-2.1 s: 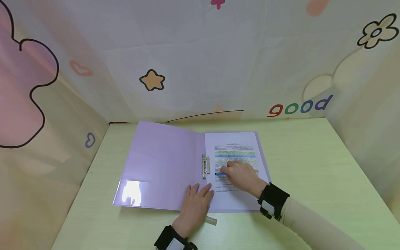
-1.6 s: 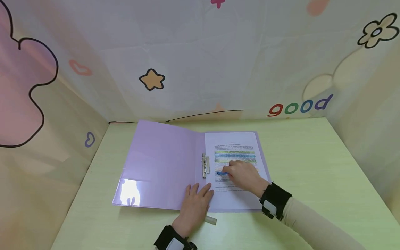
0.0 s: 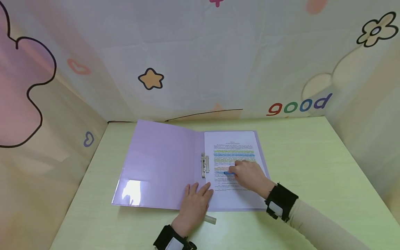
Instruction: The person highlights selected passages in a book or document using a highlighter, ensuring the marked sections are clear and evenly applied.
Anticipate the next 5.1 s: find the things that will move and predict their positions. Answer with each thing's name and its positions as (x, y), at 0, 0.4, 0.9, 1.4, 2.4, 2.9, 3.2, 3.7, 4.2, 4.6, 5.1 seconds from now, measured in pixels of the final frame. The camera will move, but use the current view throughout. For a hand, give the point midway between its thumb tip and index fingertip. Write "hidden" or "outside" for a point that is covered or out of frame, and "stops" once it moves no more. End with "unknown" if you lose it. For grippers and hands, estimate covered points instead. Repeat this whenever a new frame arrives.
blue highlighter: (231, 173) (233, 173) (236, 173) (238, 173) (246, 173) (250, 174) (253, 174) (255, 174) (258, 174) (261, 174) (265, 174)
right hand: (232, 169) (235, 169) (237, 169) (239, 170) (246, 171) (250, 171) (252, 171) (255, 171) (257, 171) (259, 172) (263, 172)

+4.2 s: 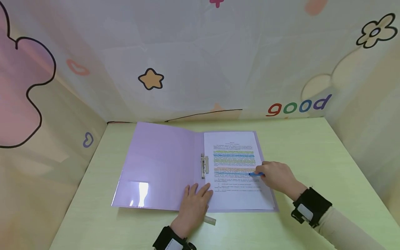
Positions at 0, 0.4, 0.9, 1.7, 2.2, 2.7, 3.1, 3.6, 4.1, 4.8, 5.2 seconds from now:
blue highlighter: (258, 174) (261, 175) (265, 175) (268, 175) (268, 174) (251, 172) (236, 173) (225, 174) (223, 174) stops
right hand: (257, 172) (259, 172) (262, 172) (266, 172) (265, 172) (251, 170) (236, 171) (227, 171) (225, 171) stops

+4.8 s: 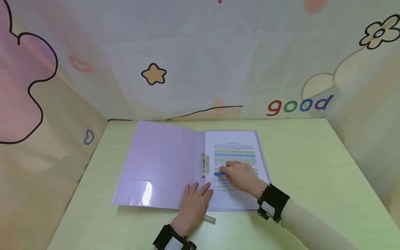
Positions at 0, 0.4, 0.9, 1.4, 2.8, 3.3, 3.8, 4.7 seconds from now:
blue highlighter: (223, 174) (222, 174) (224, 174) (226, 173) (239, 174) (243, 175) (246, 175) (254, 175)
right hand: (224, 171) (223, 171) (225, 170) (228, 170) (240, 171) (243, 172) (247, 172) (254, 172)

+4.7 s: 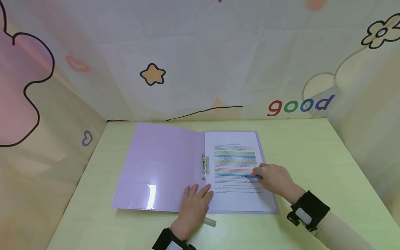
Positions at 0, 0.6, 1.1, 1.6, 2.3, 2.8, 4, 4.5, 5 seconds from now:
blue highlighter: (255, 176) (260, 177) (264, 177) (268, 177) (270, 177) (270, 177) (269, 179) (272, 180) (272, 181)
right hand: (255, 174) (258, 174) (262, 174) (265, 175) (267, 175) (267, 174) (266, 177) stops

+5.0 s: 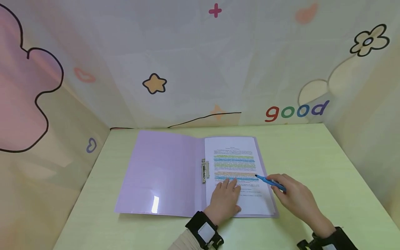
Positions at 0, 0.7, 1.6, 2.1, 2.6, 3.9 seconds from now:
blue highlighter: (271, 183) (268, 183) (272, 183) (274, 183) (274, 184) (280, 184)
left hand: (240, 193) (240, 195) (241, 195) (248, 196) (247, 197) (259, 198)
right hand: (267, 179) (265, 180) (268, 180) (270, 180) (270, 181) (277, 182)

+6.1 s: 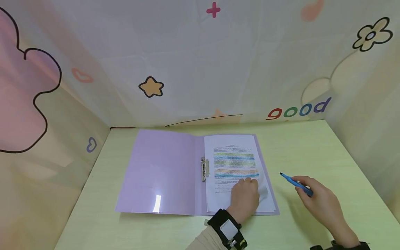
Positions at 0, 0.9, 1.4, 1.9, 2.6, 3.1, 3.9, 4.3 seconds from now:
highlighted printed top page: (235, 172) (220, 155) (201, 156) (190, 166) (186, 167) (185, 166) (185, 169) (186, 171)
left hand: (255, 185) (221, 164) (190, 161) (179, 169) (167, 180) (163, 176) (167, 189) (167, 191)

